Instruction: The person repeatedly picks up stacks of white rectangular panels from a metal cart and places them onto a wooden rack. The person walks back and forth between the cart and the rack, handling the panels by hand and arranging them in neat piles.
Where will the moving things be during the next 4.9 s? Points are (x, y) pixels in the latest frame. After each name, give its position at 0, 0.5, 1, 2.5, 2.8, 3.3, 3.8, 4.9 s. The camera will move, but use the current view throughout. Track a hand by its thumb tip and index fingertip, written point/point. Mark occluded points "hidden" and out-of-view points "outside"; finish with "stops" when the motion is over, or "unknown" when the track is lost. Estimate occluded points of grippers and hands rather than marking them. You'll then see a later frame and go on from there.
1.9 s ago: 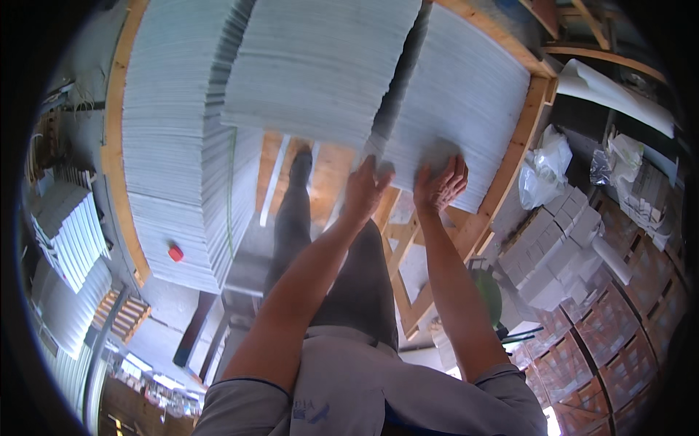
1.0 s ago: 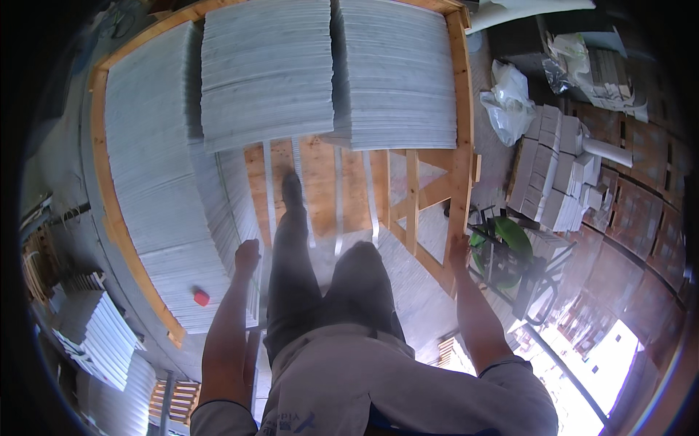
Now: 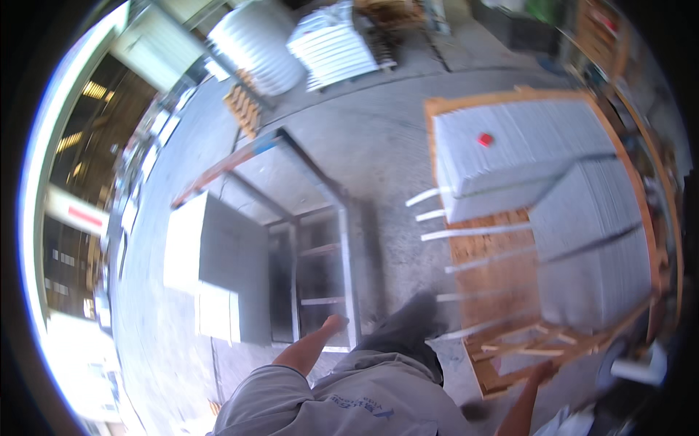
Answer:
left hand: (346, 322)/(342, 328) (322, 361)/(322, 362) (315, 405)/(319, 408) outside outside (252, 417)/(259, 418) (223, 385)/(228, 388) (185, 324)/(190, 327)
right hand: (551, 360)/(555, 364) (549, 363)/(552, 365) (426, 366)/(426, 366) (359, 387)/(366, 386) (319, 367)/(322, 370) (277, 346)/(282, 348) (284, 374)/(287, 378) (209, 297)/(218, 300)

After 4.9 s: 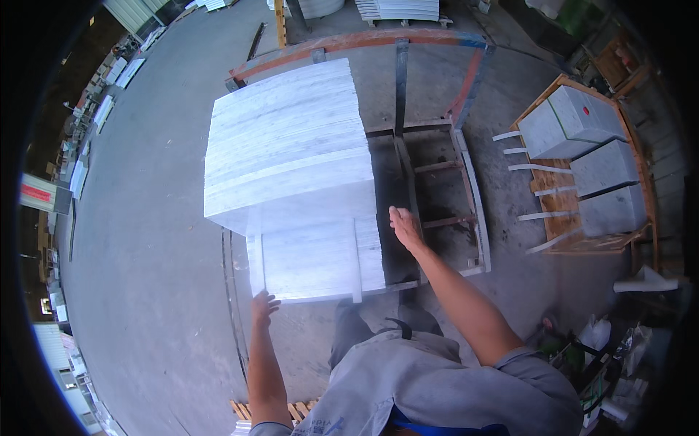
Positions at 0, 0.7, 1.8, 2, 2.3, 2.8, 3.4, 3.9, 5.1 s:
white rectangular stone panel: (293, 209) (291, 213) (291, 214) (299, 226) (304, 238) (328, 265) (433, 337) (476, 341) (595, 221)
left hand: (264, 291)/(268, 293) (212, 209)/(218, 214) (211, 220)/(218, 224) (214, 235)/(222, 240) (220, 257)/(227, 258) (235, 281)/(242, 281) (340, 318)/(346, 318) (418, 309)/(420, 311) (579, 212)/(572, 211)
right hand: (393, 209)/(396, 215) (368, 174)/(388, 180) (368, 186)/(386, 188) (362, 203)/(372, 212) (333, 235)/(336, 238) (361, 278)/(362, 275) (455, 368)/(456, 361) (498, 371)/(501, 367) (623, 243)/(621, 237)

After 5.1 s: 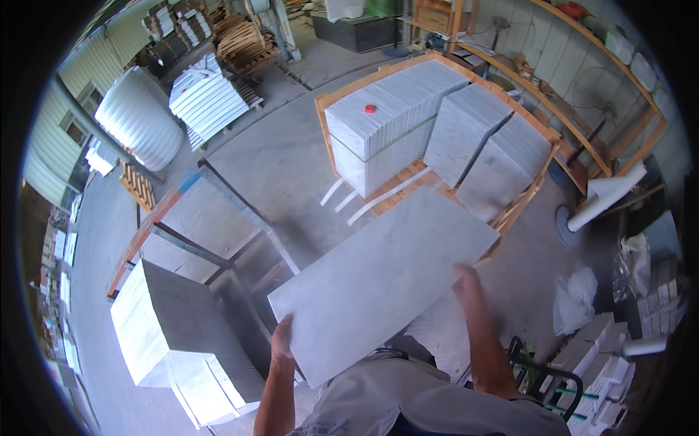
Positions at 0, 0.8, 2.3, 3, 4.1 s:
white rectangular stone panel: (377, 281) (399, 217) (432, 159) (436, 154) (449, 143)
left hand: (291, 318)/(301, 311) (357, 191)/(359, 190) (434, 142)/(431, 145) (435, 137)/(433, 141) (445, 114)/(446, 127)
right hand: (455, 272)/(452, 262) (451, 218)/(446, 217) (452, 167)/(450, 176) (456, 157)/(454, 164) (469, 173)/(461, 176)

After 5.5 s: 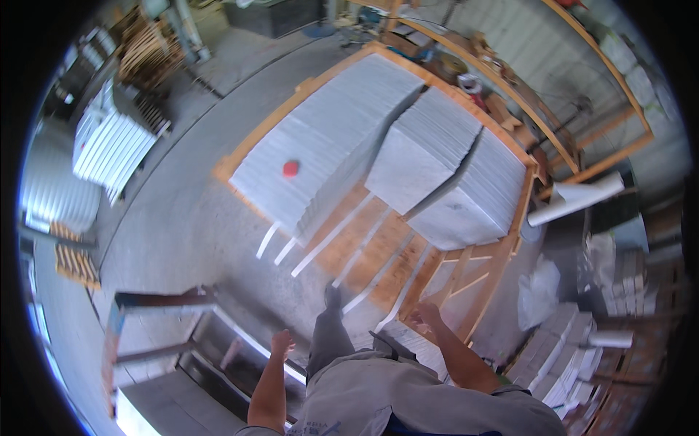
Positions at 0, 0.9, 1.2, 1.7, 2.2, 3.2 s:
left hand: (287, 330)/(291, 335) outside outside outside outside outside
right hand: (417, 308)/(415, 312) (416, 362)/(420, 360) (405, 370)/(408, 367) (352, 433)/(356, 429) outside outside

